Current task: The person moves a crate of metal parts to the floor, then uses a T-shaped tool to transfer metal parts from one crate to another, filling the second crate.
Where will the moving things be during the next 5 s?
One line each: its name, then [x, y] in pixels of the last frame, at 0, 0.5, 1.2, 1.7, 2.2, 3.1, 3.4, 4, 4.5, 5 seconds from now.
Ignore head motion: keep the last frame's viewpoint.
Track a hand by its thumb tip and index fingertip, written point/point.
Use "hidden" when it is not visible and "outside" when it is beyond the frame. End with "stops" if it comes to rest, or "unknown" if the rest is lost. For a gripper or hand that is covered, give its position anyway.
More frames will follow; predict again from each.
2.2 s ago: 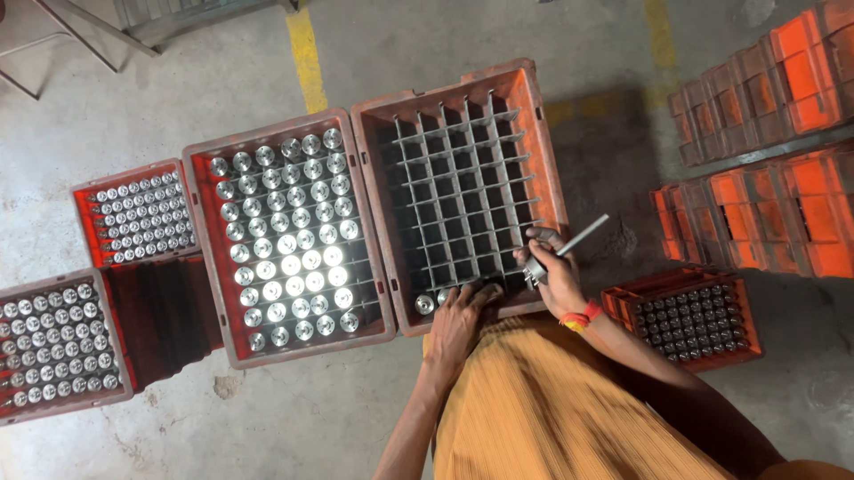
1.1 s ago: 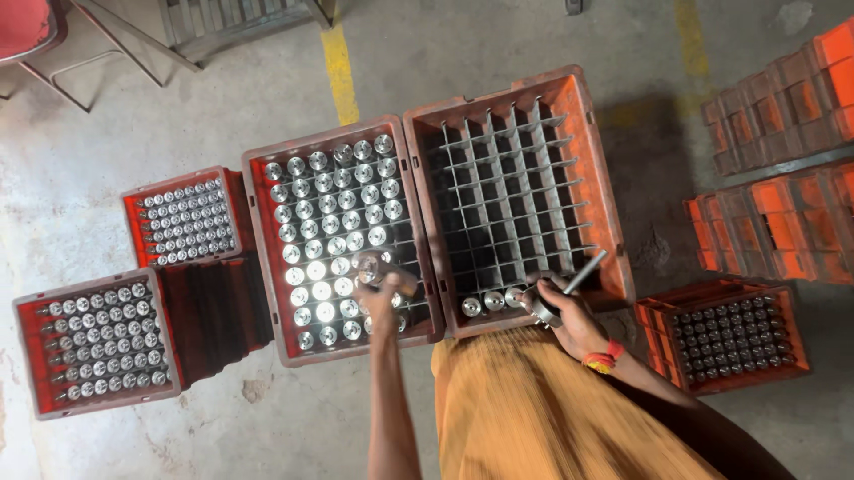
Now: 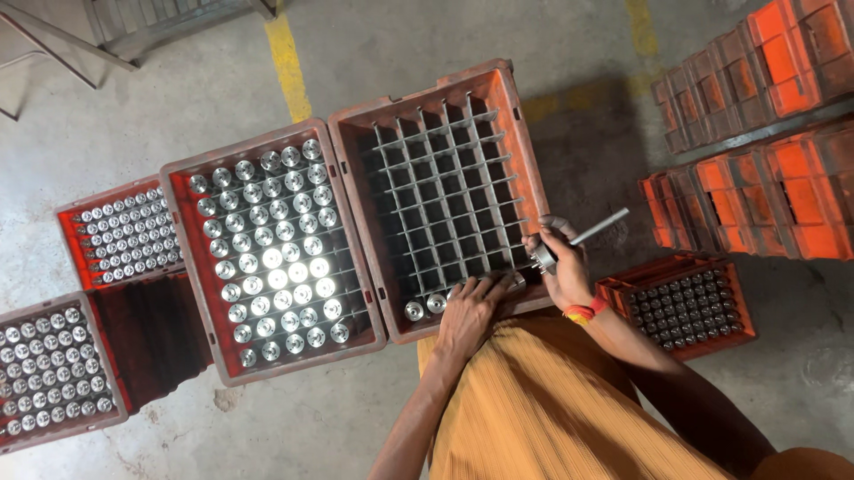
T-shaped metal tool: [563, 245] [565, 270] [539, 284] [506, 271] [530, 271] [561, 268] [531, 276] [492, 270] [495, 269] [510, 253]
shiny metal cylinder: [327, 217] [327, 217] [315, 259] [484, 306] [511, 299] [536, 277] stops
shiny metal cylinder: [322, 195] [322, 195] [322, 195] [322, 195] [322, 195] [322, 195] [325, 191] [435, 301] [470, 310] [446, 302]
left hand: [496, 306]/[508, 273] [345, 247]/[328, 233] [288, 278]/[310, 252] [507, 320]/[499, 304] [528, 316]/[517, 290] [332, 220]/[319, 204] [349, 192]/[323, 179] [457, 299]/[446, 298] [491, 323]/[478, 301] [467, 314]/[443, 293]
right hand: [544, 232]/[541, 222] [544, 257]/[541, 247] [517, 275]/[513, 268] [480, 261]/[474, 255] [505, 265]/[497, 262] [579, 236]/[558, 252] [517, 261]/[504, 272] [466, 262]/[462, 254] [468, 269]/[462, 264] [487, 247]/[483, 239]

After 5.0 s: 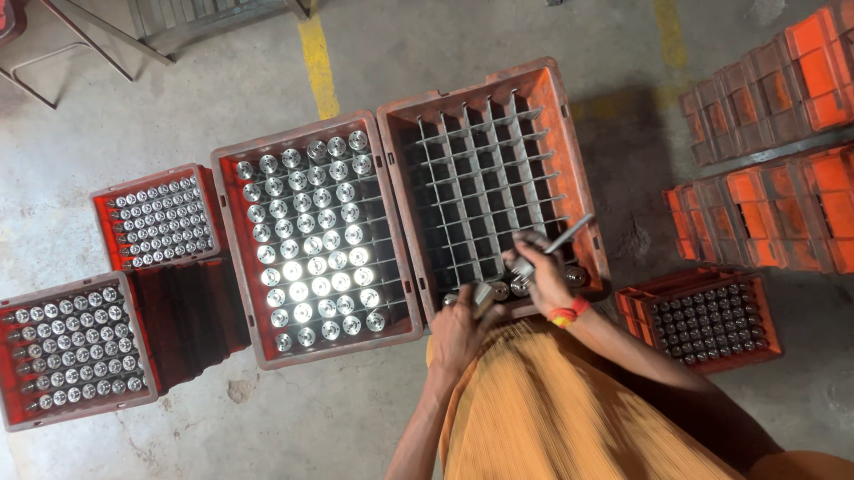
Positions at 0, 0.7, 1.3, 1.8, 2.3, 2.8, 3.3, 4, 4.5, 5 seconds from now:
T-shaped metal tool: [543, 253] [569, 274] [546, 271] [521, 279] [571, 247] [579, 273] [580, 289] [526, 277] [591, 233] [570, 272]
shiny metal cylinder: [482, 297] [448, 279] stops
shiny metal cylinder: [362, 164] [362, 164] [393, 239] [501, 305] [470, 276] stops
shiny metal cylinder: [358, 140] [358, 140] [358, 140] [358, 140] [358, 140] [358, 140] [337, 153] [502, 306] [490, 270] [492, 269]
left hand: [499, 312]/[474, 290] [380, 178]/[353, 153] [401, 224]/[400, 227] [521, 316]/[503, 292] [469, 316]/[474, 276] [364, 158]/[342, 144] [350, 167]/[322, 150] [526, 319]/[504, 296] [494, 318]/[488, 266] [386, 296]/[362, 295]
right hand: [520, 246]/[516, 238] [548, 264]/[544, 255] [522, 268]/[518, 257] [492, 272]/[486, 267] [550, 236]/[546, 228] [557, 263]/[553, 256] [557, 277]/[553, 270] [495, 270]/[488, 264] [566, 219]/[562, 211] [549, 263]/[543, 255]

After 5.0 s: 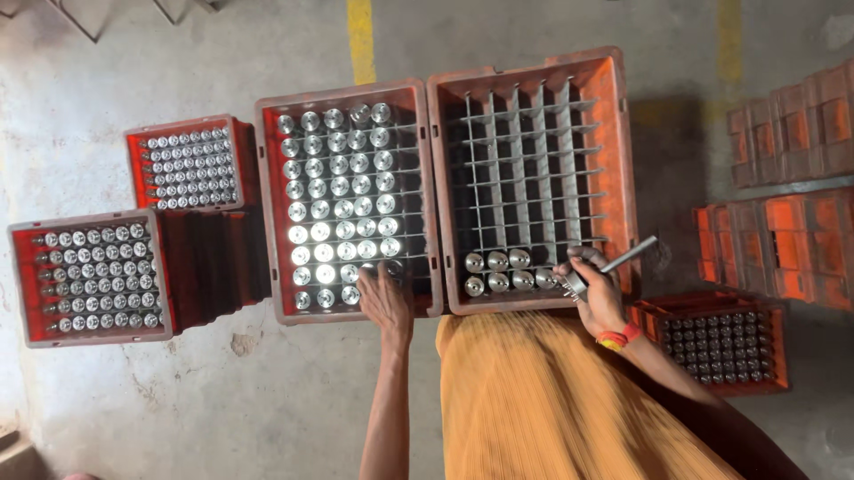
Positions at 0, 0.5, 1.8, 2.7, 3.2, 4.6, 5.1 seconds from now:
T-shaped metal tool: [596, 273] [569, 275] [626, 266] [571, 269] [588, 270] [572, 278] [576, 279]
shiny metal cylinder: [392, 269] [399, 270] [545, 255] stops
shiny metal cylinder: [398, 293] [398, 293] [398, 293] [462, 257] [561, 295] hidden hidden
shiny metal cylinder: [390, 247] [390, 247] [390, 247] [390, 247] [390, 247] [423, 258] [543, 301]
left hand: [406, 271]/[383, 267] [418, 260]/[408, 256] [439, 288]/[443, 269] [485, 253]/[475, 267] [578, 313]/[560, 286] [440, 245]/[439, 251] [556, 319]/[542, 301]
right hand: [576, 261]/[571, 253] [544, 266]/[538, 259] [604, 250]/[602, 243] [546, 259]/[541, 253] [564, 256]/[558, 249] [547, 270]/[545, 261] [550, 264]/[544, 259]

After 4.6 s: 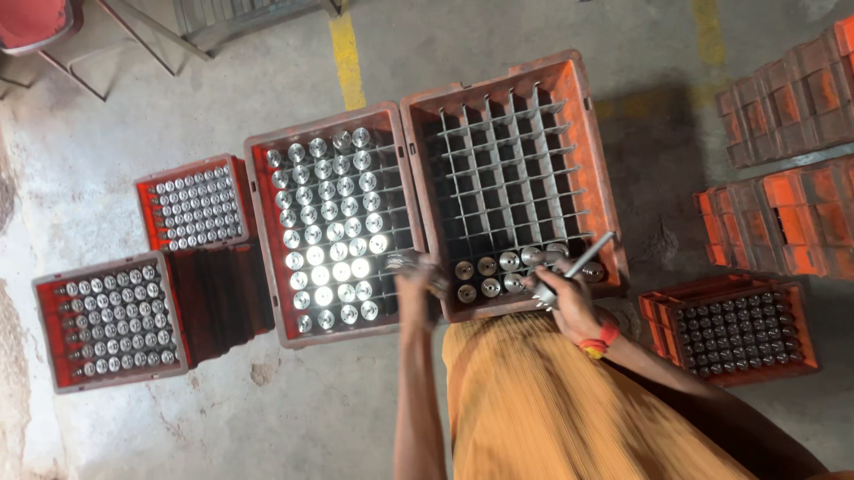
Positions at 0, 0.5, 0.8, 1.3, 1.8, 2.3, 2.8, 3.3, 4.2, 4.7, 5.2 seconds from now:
T-shaped metal tool: [566, 276] [566, 276] [592, 260] [668, 230] [654, 265] [601, 278] [548, 258] [588, 232] [569, 267] [547, 266] [548, 258]
shiny metal cylinder: [416, 271] [538, 301] [564, 288] [580, 255] [585, 246] stops
shiny metal cylinder: [378, 244] [378, 244] [378, 244] [378, 244] [378, 244] [357, 263] [520, 293] [477, 265] [462, 248] stops
shiny metal cylinder: [374, 223] [374, 223] [374, 223] [374, 223] [374, 223] [374, 223] [374, 223] [374, 223] [378, 221] [463, 276] [525, 295]
left hand: [432, 257]/[433, 262] [553, 318]/[538, 302] [573, 309]/[566, 286] [581, 280]/[574, 242] [414, 259]/[404, 244] [366, 276]/[355, 256] [533, 307]/[524, 289] [486, 280]/[465, 248] [393, 227]/[374, 209] [486, 274]/[475, 270] [544, 309]/[530, 293]
right hand: [540, 270]/[537, 262] [539, 264]/[533, 259] [569, 247]/[564, 240] [642, 212]/[641, 201] [630, 250]/[629, 240] [579, 265]/[574, 257] [522, 250]/[518, 244] [563, 220]/[559, 212] [547, 259]/[543, 251] [522, 257]/[518, 248] [522, 255]/[515, 248]

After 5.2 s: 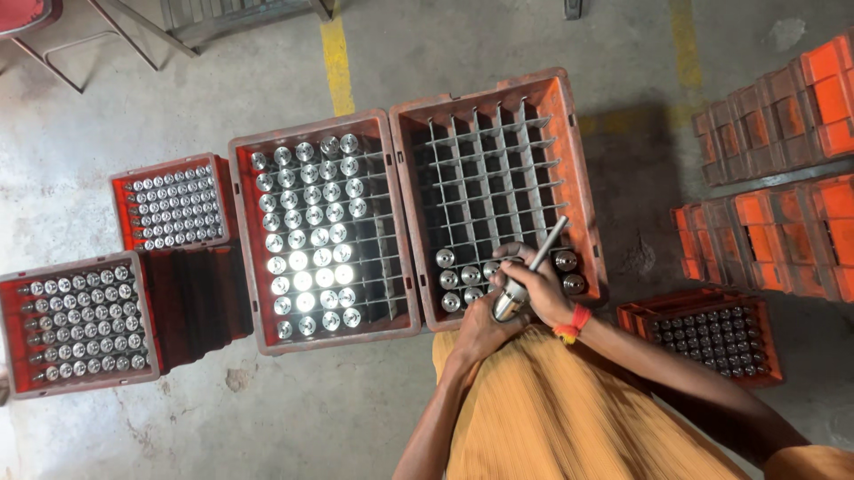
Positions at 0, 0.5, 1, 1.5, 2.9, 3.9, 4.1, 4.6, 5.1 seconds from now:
T-shaped metal tool: [530, 269] [569, 241] [585, 273] [581, 293] [573, 274] [527, 270] [523, 280] [584, 255] [589, 283]
shiny metal cylinder: [507, 305] [481, 273] [441, 237] stops
shiny metal cylinder: [358, 208] [358, 208] [358, 208] [333, 225] [468, 254] stops
shiny metal cylinder: [354, 188] [354, 188] [354, 188] [354, 188] [354, 188] [472, 297] [498, 309] [468, 253] [464, 232]
left hand: [525, 320]/[512, 303] [498, 285]/[473, 262] [386, 229]/[384, 218] [350, 231]/[331, 213] [427, 265]/[434, 247] [491, 303]/[480, 288] [518, 320]/[507, 299] [480, 265]/[455, 233] [388, 229]/[391, 206]
right hand: [505, 266]/[498, 259] [548, 232]/[543, 223] [565, 259]/[563, 251] [559, 277]/[556, 268] [549, 261]/[547, 251] [502, 262]/[498, 253] [498, 268]/[492, 260] [559, 242]/[554, 232] [567, 272]/[563, 262]

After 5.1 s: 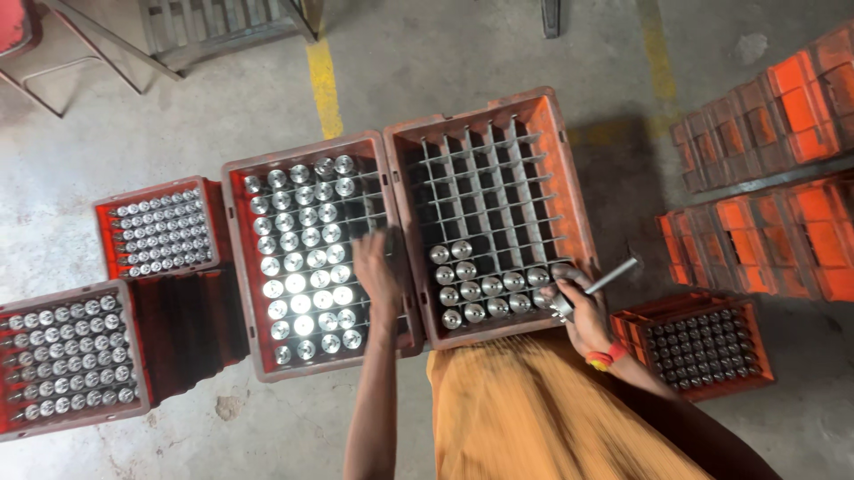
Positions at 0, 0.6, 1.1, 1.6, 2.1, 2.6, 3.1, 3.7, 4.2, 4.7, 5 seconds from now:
T-shaped metal tool: [583, 293] [581, 309] [537, 281] [545, 292] [598, 278] [572, 288] [544, 297] [546, 306] [591, 270] [595, 289] [572, 291]
shiny metal cylinder: [344, 187] [335, 192] [481, 312] [519, 322] [484, 267] stops
shiny metal cylinder: [343, 296] [343, 296] [343, 296] [343, 296] [343, 296] [343, 296] [351, 320] [519, 330] [523, 302] [511, 257] [511, 257]
left hand: [383, 248]/[385, 224] [352, 201]/[328, 192] [494, 319]/[486, 306] [536, 341]/[524, 321] [479, 297]/[488, 266] [355, 302]/[329, 290] [361, 338]/[348, 305] [532, 349]/[518, 329] [535, 313]/[515, 284] [459, 308]/[455, 285] [364, 320]/[334, 308]
right hand: [561, 284]/[557, 273] [558, 296]/[555, 288] [509, 275]/[504, 265] [518, 288]/[509, 282] [576, 264]/[573, 257] [549, 278]/[544, 271] [520, 292]/[515, 285] [517, 296]/[511, 293] [568, 256]/[565, 249] [571, 275]/[571, 268] [549, 284]/[545, 279]

